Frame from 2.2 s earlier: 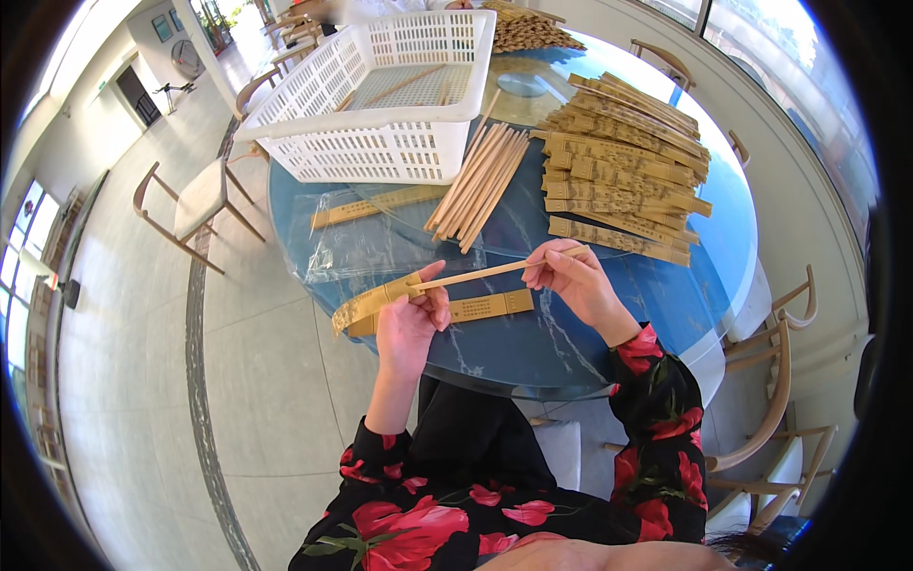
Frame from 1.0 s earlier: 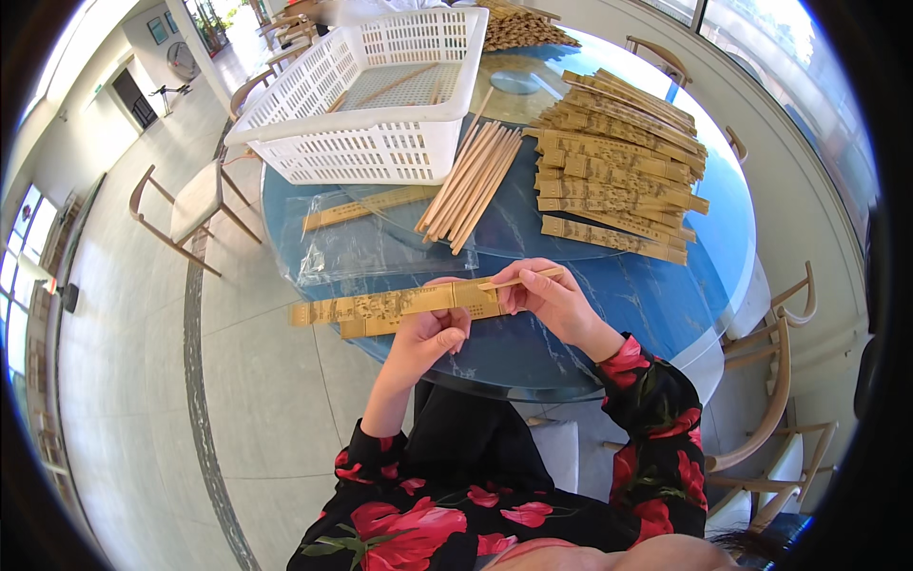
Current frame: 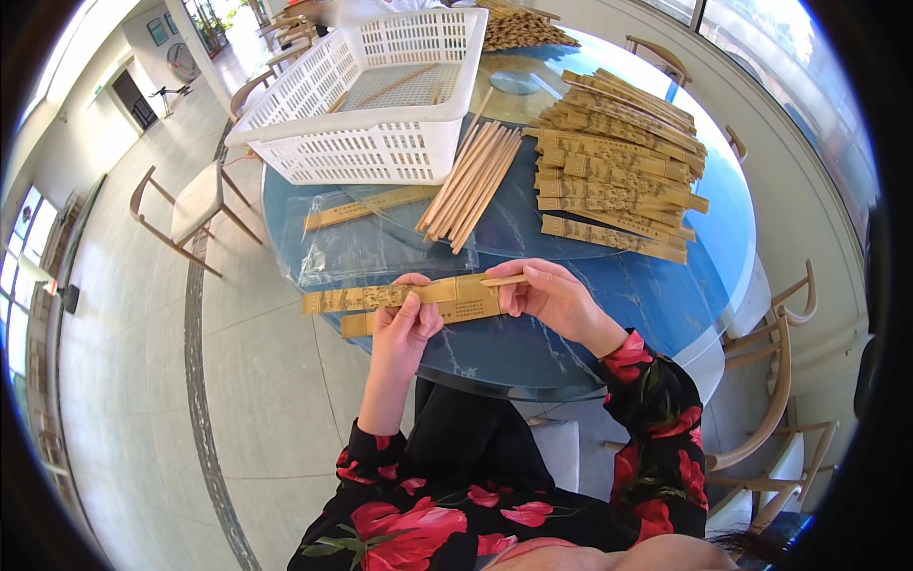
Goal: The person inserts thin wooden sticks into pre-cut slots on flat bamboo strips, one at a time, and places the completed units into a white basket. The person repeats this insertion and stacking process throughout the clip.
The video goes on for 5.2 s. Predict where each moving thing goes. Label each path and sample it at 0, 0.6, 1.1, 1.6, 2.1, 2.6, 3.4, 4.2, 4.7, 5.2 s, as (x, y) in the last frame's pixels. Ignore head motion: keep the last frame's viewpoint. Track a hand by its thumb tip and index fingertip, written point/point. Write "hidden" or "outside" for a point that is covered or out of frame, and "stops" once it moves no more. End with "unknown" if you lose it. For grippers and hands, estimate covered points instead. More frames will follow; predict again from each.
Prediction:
printed tan paper sleeve: (397, 295) (397, 295) (384, 292) (382, 292) (380, 293) (380, 295) (373, 300) (378, 292) (373, 291) (366, 272)
thin wooden stick: hidden hidden (494, 188) (547, 176) (594, 168) (564, 221) (546, 234) (479, 295) (466, 289) (455, 288)
left hand: (410, 294)/(425, 280) (429, 295)/(443, 285) (406, 287)/(421, 273) (396, 286)/(412, 273) (390, 288)/(404, 273) (388, 289)/(404, 272) (389, 290)/(402, 274) (403, 292)/(412, 281) (394, 294)/(404, 274) (397, 289)/(405, 286)
right hand: (527, 265)/(490, 271) (497, 295)/(490, 315) (479, 262)/(464, 248) (551, 207)/(559, 194) (686, 175)/(666, 156) (655, 183)/(643, 185) (619, 189)/(599, 200) (504, 297)/(479, 294) (532, 285)/(498, 290) (524, 305)/(487, 304)

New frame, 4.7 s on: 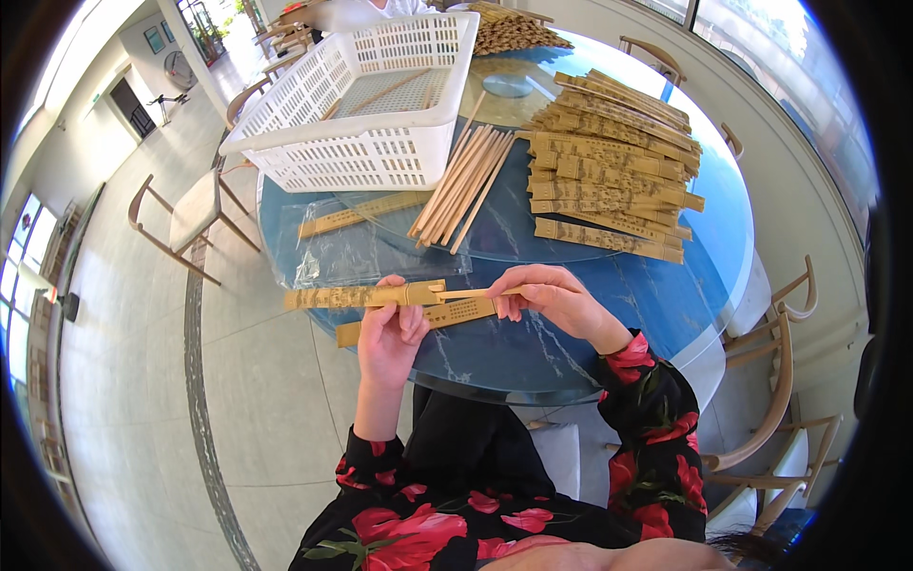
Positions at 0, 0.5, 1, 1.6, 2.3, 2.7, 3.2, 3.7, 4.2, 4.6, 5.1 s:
printed tan paper sleeve: (365, 297) (358, 278) (375, 280) (376, 278) (385, 273) (393, 264) (403, 309) (394, 307) (384, 298) (409, 306) (635, 182)
thin wooden stick: (456, 294) (446, 293) (452, 304) (444, 309) hidden hidden hidden hidden hidden hidden hidden
left hand: (386, 300)/(396, 280) (389, 295)/(397, 292) (408, 301)/(419, 296) (399, 298)/(410, 296) (422, 311)/(434, 302) (415, 313)/(428, 299) (356, 288)/(372, 278) (358, 287)/(372, 298) (368, 287)/(381, 294) (399, 299)/(410, 280) (397, 299)/(413, 280)
right hand: (524, 288)/(489, 294) (515, 309)/(478, 308) (485, 318)/(456, 296) (497, 333)/(460, 295) (472, 340)/(442, 304) (465, 341)/(438, 321) (482, 326)/(455, 325) (474, 331)/(447, 327) (471, 318)/(451, 312) (496, 269)/(496, 281) (694, 192)/(685, 195)

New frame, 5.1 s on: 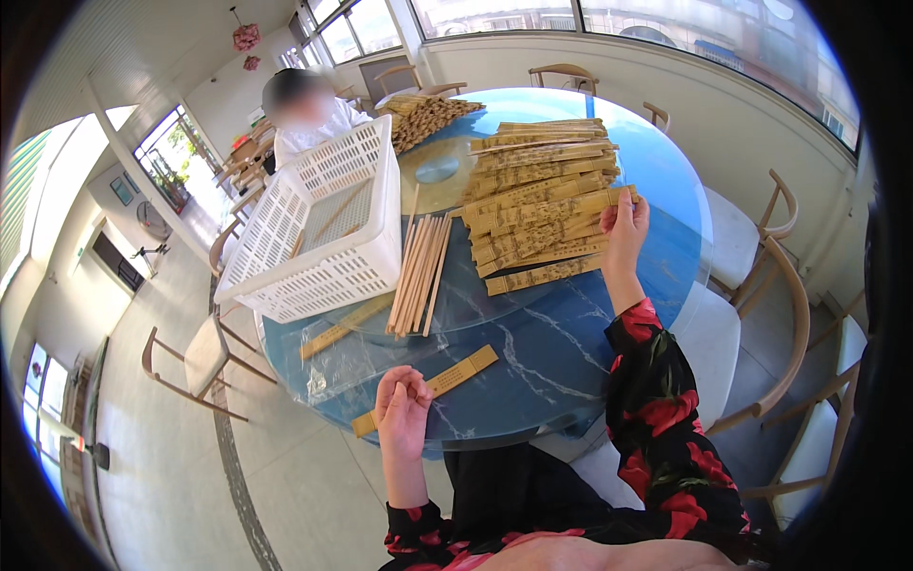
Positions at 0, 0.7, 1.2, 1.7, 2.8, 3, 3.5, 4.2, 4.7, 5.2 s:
printed tan paper sleeve: (568, 208) (514, 193) stops
thin wooden stick: hidden (438, 276) (438, 276) (438, 276) (442, 278) (441, 279) (465, 291) (444, 304) (438, 349) (439, 350)
left hand: (395, 388)/(404, 369) (398, 386)/(405, 373) (439, 372)/(435, 359) (433, 341)/(428, 327) (437, 350)/(433, 331) (440, 351)/(437, 332) (505, 384)/(507, 372) (474, 370)/(466, 356) stops
right hand: (621, 189)/(616, 196) (524, 253)/(517, 228) (499, 290)/(488, 277) (488, 313)/(474, 307) (482, 334)/(465, 330) (482, 337)/(466, 332) (479, 326)/(475, 333) (489, 325)/(491, 317) (496, 358)/(491, 345) (496, 355)/(489, 344)

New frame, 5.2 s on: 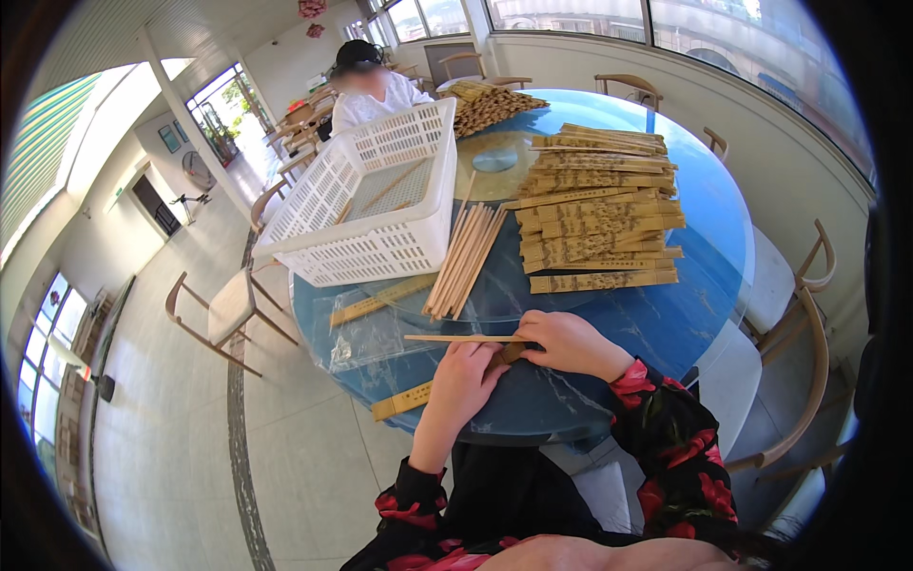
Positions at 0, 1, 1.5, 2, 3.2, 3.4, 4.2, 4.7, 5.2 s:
thin wooden stick: (471, 338) (501, 262) (492, 274) (473, 298) (458, 337) (457, 339) (455, 343) (457, 338) (495, 314)
printed tan paper sleeve: (448, 383) (480, 342) (404, 358) (432, 355) (422, 379) (418, 375) (450, 369) (442, 369) (405, 375)
left hand: (501, 367)/(499, 348) (473, 349)/(473, 339) (439, 339)/(433, 330) (469, 355)/(463, 342) (485, 369)/(486, 356) (490, 374)/(488, 358) (492, 378)/(484, 359) (486, 375)/(479, 357) (452, 359)/(438, 344)
right hand: (525, 354)/(520, 341) (544, 296)/(540, 290) (525, 312)/(518, 311) (509, 343)/(504, 349) (500, 370)/(505, 364) (500, 370)/(501, 367) (498, 370)/(502, 370) (501, 362)/(499, 361) (545, 313)/(540, 307)

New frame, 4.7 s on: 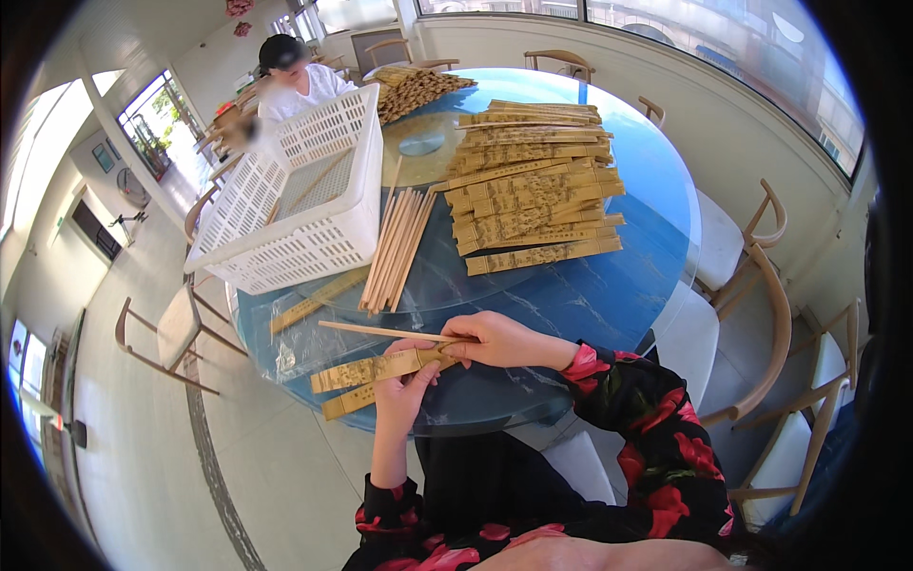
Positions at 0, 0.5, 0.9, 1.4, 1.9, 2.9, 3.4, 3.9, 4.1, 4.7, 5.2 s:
thin wooden stick: (398, 333) (436, 302) (439, 314) (424, 332) (433, 353) hidden hidden hidden hidden hidden hidden
printed tan paper sleeve: (388, 365) (353, 377) (342, 387) (347, 383) (370, 384) (351, 362) (353, 385) (346, 390) (344, 390) (341, 394) (341, 398)
thin wooden stick: hidden hidden hidden hidden hidden (412, 255) (412, 255) (423, 246) (429, 244) (456, 228) (460, 275)
left hand: (435, 365)/(425, 348) (397, 354)/(381, 340) (382, 354)/(363, 342) (393, 354)/(372, 333) (424, 369)/(411, 337) (413, 362)/(401, 333) (422, 363)/(414, 337) (398, 358)/(389, 340) (396, 359)/(388, 342) (389, 358)/(381, 341) (384, 358)/(375, 341)
right hand: (448, 351)/(446, 349) (486, 295)/(481, 290) (489, 294)/(488, 289) (482, 307)/(481, 305) (470, 335)/(465, 329) (449, 346)/(432, 334) (438, 346)/(426, 335) (428, 326)/(404, 308) (429, 318)/(412, 306) (507, 220)/(498, 215) (536, 200)/(525, 213)

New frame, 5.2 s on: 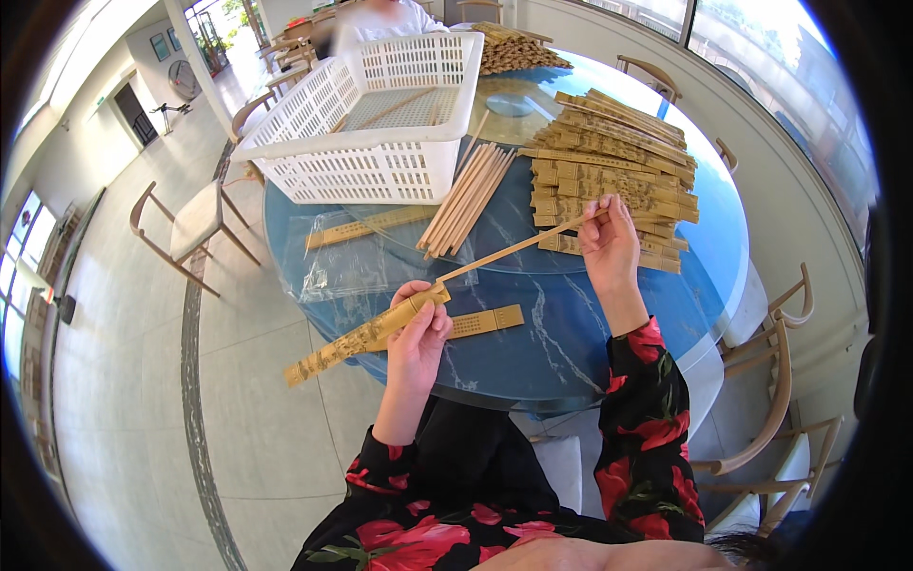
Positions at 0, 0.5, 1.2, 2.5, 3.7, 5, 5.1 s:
printed tan paper sleeve: (367, 334) (366, 334) (350, 342) (385, 264) (428, 296) (423, 273) (429, 272)
thin wooden stick: (522, 244) (521, 253) (485, 267) (462, 341) hidden hidden hidden
left hand: (425, 304)/(421, 284) (424, 304)/(418, 284) (412, 299)/(424, 286) (445, 302)/(484, 318) (413, 298)/(446, 296) (444, 321)/(462, 324) (450, 321)/(468, 321)
right hand: (619, 197)/(606, 205) (611, 198)/(598, 208) (568, 216)/(551, 229) (486, 378)/(492, 367) (474, 386)/(487, 386) (472, 373)/(484, 368) (475, 369)/(486, 365)

